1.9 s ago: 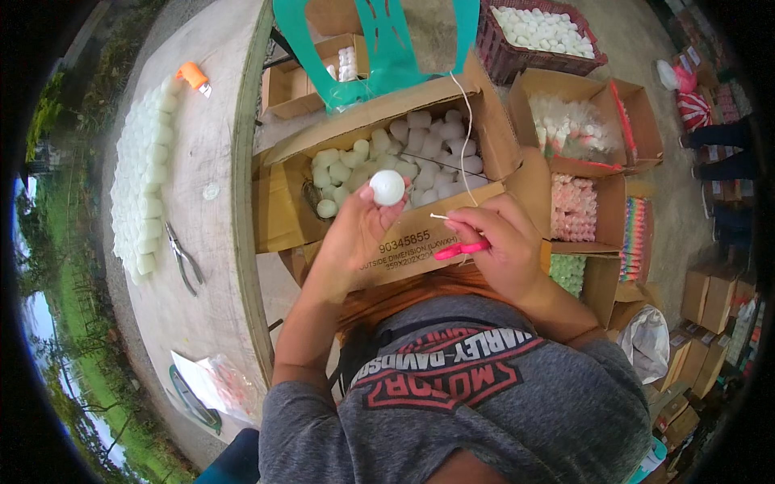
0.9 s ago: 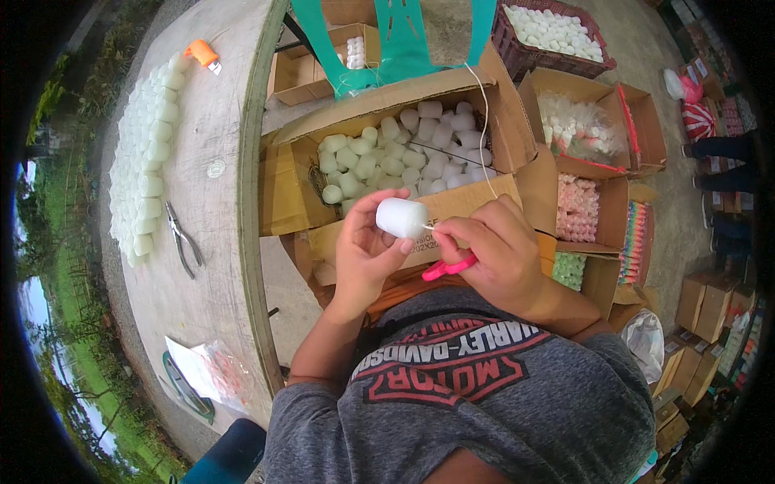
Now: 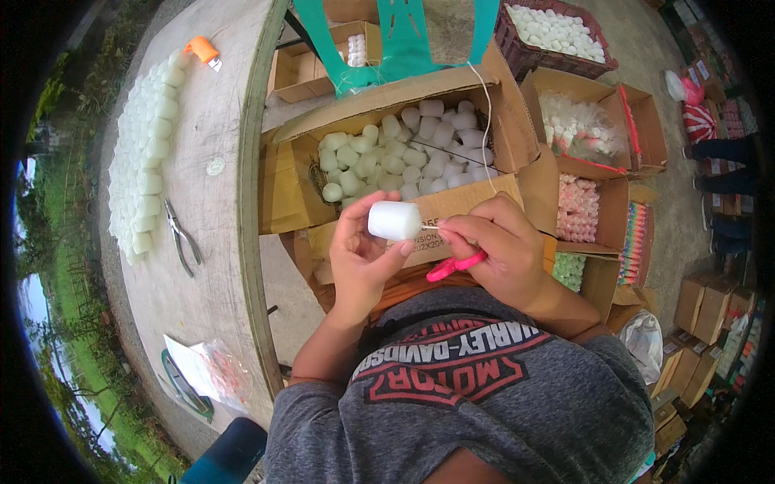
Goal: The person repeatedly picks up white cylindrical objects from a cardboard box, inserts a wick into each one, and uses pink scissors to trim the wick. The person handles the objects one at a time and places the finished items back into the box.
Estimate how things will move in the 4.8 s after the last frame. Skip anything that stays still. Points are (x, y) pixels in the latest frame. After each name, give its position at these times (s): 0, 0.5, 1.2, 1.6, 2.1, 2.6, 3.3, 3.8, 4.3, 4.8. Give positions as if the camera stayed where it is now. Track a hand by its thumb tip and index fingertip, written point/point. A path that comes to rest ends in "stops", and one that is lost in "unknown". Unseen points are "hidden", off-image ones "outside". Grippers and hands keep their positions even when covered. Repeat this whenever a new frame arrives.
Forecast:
pink scissors: (460, 264) (455, 264) (456, 266) (454, 266) (455, 266) (459, 253) (457, 283) (461, 288) (459, 282) (466, 283)
long white wick string: (484, 157) (483, 156) (483, 156) (482, 160) (483, 164) (462, 176) (453, 188) (456, 196) stops
white cylindrical candle: (395, 220) (399, 223) (397, 227) (397, 229) (416, 246) (405, 254) (409, 258) (394, 263) (400, 261) (407, 270)
left hand: (411, 243)/(380, 193) (417, 249)/(384, 195) (416, 250)/(380, 198) (413, 252)/(371, 196) (423, 261)/(419, 199) (401, 238)/(409, 234) (430, 249)/(431, 249) (422, 252)/(416, 248) (429, 255)/(425, 247) (425, 259)/(422, 254)
right hand: (447, 237)/(447, 222) (441, 239)/(441, 224) (447, 243)/(447, 226) (438, 248)/(438, 220) (442, 250)/(439, 237) (458, 234)/(457, 224) (445, 259)/(443, 244) (439, 261)/(445, 245) (440, 252)/(444, 235) (441, 263)/(449, 251)

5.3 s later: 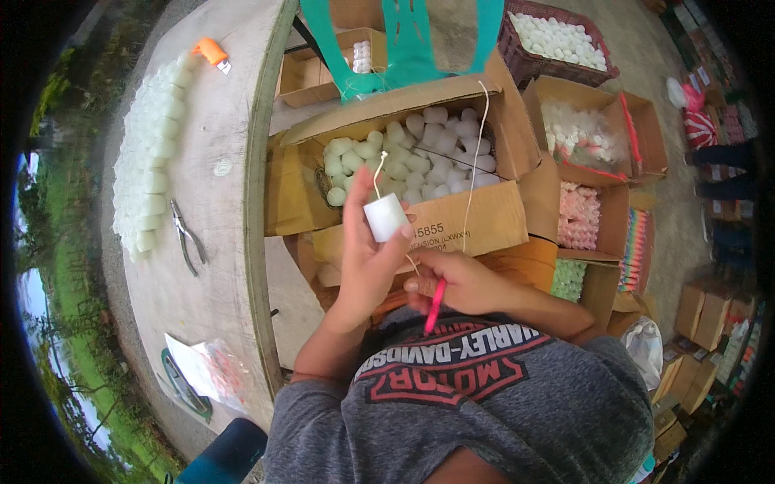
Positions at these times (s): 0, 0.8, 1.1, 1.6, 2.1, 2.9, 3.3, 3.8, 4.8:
pink scissors: (437, 300) (488, 273) (448, 286) (451, 284) (475, 292) (484, 250) (489, 252) (486, 258) (452, 259)
long white wick string: (466, 224) (457, 240) (459, 222) (461, 222) (448, 273) (466, 219) (470, 221) (472, 217) (484, 190)
white cylindrical candle: (386, 218) (377, 234) (375, 243) (400, 256) (366, 227) hidden hidden hidden hidden
left hand: (400, 222)/(359, 170) (370, 221)/(387, 202) (370, 240)/(396, 213) (406, 261)/(431, 236) (380, 224)/(392, 211) (430, 136)/(426, 111) (437, 131)/(434, 107) (446, 131)/(438, 108) (401, 232)/(408, 191)
right hand: (415, 286)/(396, 275) (498, 298)/(448, 231) (447, 316)/(424, 279) (440, 313)/(426, 281) (467, 280)/(456, 239) (489, 240)/(479, 221) (482, 237)/(483, 226) (474, 248)/(476, 237) (449, 235)/(451, 222)

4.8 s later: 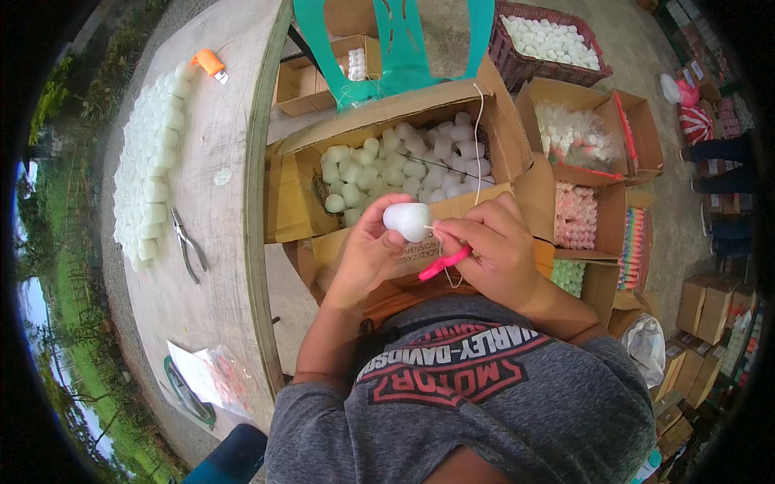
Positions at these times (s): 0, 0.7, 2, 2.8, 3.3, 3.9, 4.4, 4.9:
pink scissors: (448, 261) (451, 265) (446, 267) (449, 278) (466, 264) (470, 282) (453, 279) (465, 280)
long white wick string: (477, 194) (477, 199) (470, 199) (462, 213) (461, 210) (456, 219) (452, 212) (447, 226)
white cylindrical candle: (407, 220) (405, 229) (397, 218) (413, 256) (409, 251) (410, 254) (403, 254) (410, 262)
left hand: (398, 236)/(404, 197) (414, 255)/(403, 207) (402, 230)/(392, 198) (414, 239)/(422, 235) (435, 244)/(433, 241) (440, 247)/(436, 234) (424, 235)/(428, 236) (433, 250)/(435, 251)
right hand: (445, 239)/(445, 225) (451, 243)/(459, 237) (437, 248)/(436, 228) (453, 252)/(451, 241) (449, 249)/(449, 232) (452, 252)/(460, 237) (453, 259)/(444, 233) (464, 250)/(463, 236)

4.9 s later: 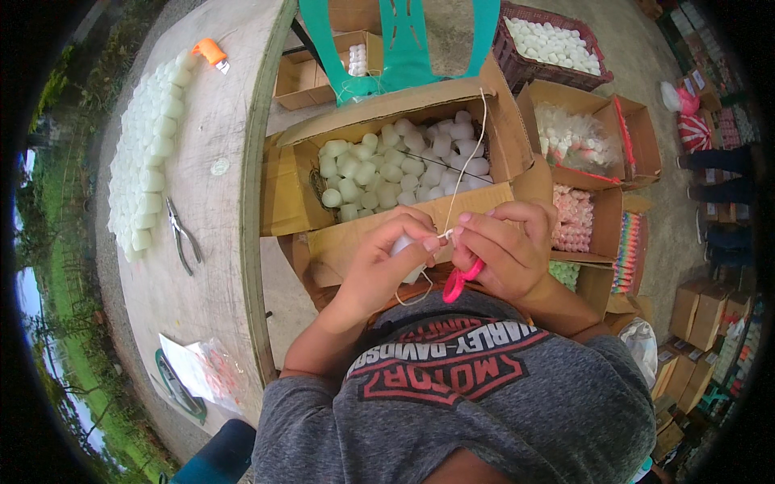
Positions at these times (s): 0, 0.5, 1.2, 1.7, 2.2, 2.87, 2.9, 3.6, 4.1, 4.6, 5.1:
pink scissors: (464, 277) (467, 285) (446, 301) (498, 226) (443, 276) (443, 268) (448, 264) (475, 253) (486, 253) (474, 233) (466, 264)
long white wick string: (447, 223) (434, 249) (419, 248) (382, 187) (386, 178) (419, 187) (413, 182) (435, 227) (453, 204) (449, 187) (455, 196)
white cylindrical candle: (408, 258) (392, 253) (356, 177) (366, 220) (373, 230) (387, 242) (384, 231) (385, 205) hidden hidden hidden
white cylindrical candle: hidden hidden hidden hidden hidden hidden hidden hidden hidden (402, 196) (413, 223)
left hand: (432, 246)/(433, 247) (421, 249)/(420, 244) (368, 188)/(353, 159) (366, 204)/(367, 190) (371, 223)/(395, 198) (396, 237)/(418, 210) (392, 228)/(410, 205) (387, 213)/(392, 177) (422, 150)/(412, 131) (399, 200)/(402, 172) (397, 236)/(410, 198)
right hand: (462, 247)/(463, 232) (442, 249)/(448, 234) (434, 283)/(416, 285) (495, 232)/(489, 177) (445, 303)/(415, 262) (441, 283)/(430, 260) (442, 278)/(433, 254) (466, 238)/(460, 227) (474, 238)/(472, 221) (465, 216)/(469, 200) (453, 235)/(459, 220)

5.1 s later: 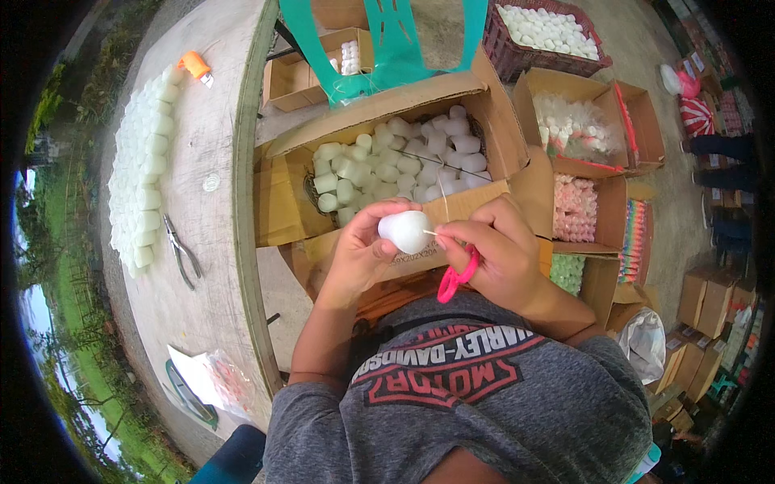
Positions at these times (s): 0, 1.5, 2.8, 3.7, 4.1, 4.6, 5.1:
long white wick string: (446, 203) (452, 212) (447, 214) (400, 205) (400, 203) (407, 197) (388, 203)
white cylindrical candle: (404, 231) (403, 244) (399, 245) (405, 264) (396, 264) stops
left hand: (388, 247)/(401, 205) (417, 274)/(407, 227) (414, 276)/(387, 224) (412, 256)/(417, 236) (424, 256)/(427, 248) (422, 256)/(418, 256) (423, 249)/(419, 244)
right hand: (445, 243)/(450, 229) (451, 251)/(454, 243) (451, 252)/(451, 238) (442, 247)/(444, 230) (443, 251)/(437, 236) (432, 266)/(435, 250) (439, 260)/(448, 243)

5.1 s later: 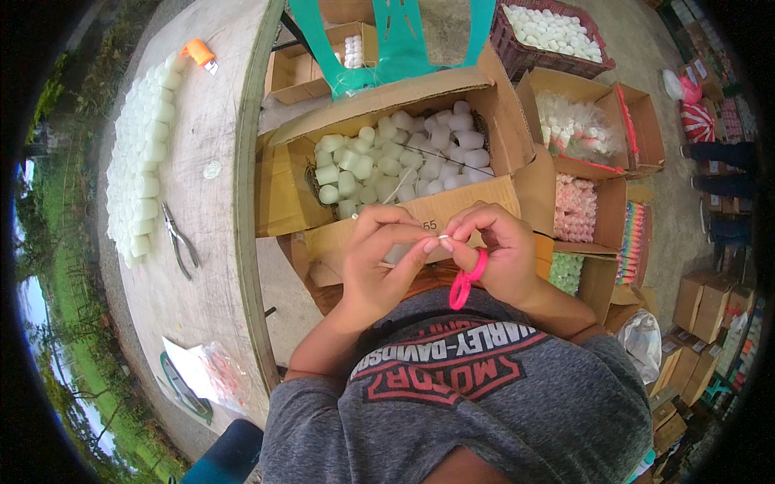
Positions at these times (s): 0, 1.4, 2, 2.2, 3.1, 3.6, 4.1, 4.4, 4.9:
pink scissors: (469, 276) (436, 294) (481, 263) (479, 250) (446, 286) (437, 283) (442, 275) (465, 255) (461, 260)
long white wick string: (394, 194) (411, 227) (424, 193) (336, 161) (409, 174) (435, 188) (421, 170) (393, 181) (459, 198)
white cylindrical candle: (398, 253) (365, 219) (364, 236) (350, 225) (379, 263) (386, 264) (379, 250) (362, 231) (406, 231)
left hand: (428, 241)/(424, 236) (386, 226)/(337, 172) (375, 233)/(382, 225) (347, 209)/(353, 194) (385, 264)/(422, 229) (395, 267)/(436, 238) (385, 235)/(415, 217) (360, 216)/(380, 222) (415, 233)/(430, 218)
right hand: (444, 252)/(454, 235) (412, 274)/(408, 275) (461, 224)/(467, 179) (470, 243)/(452, 194) (449, 327)/(420, 282) (434, 320)/(405, 263) (429, 297)/(429, 256) (445, 278)/(468, 236) (461, 241)/(453, 225)

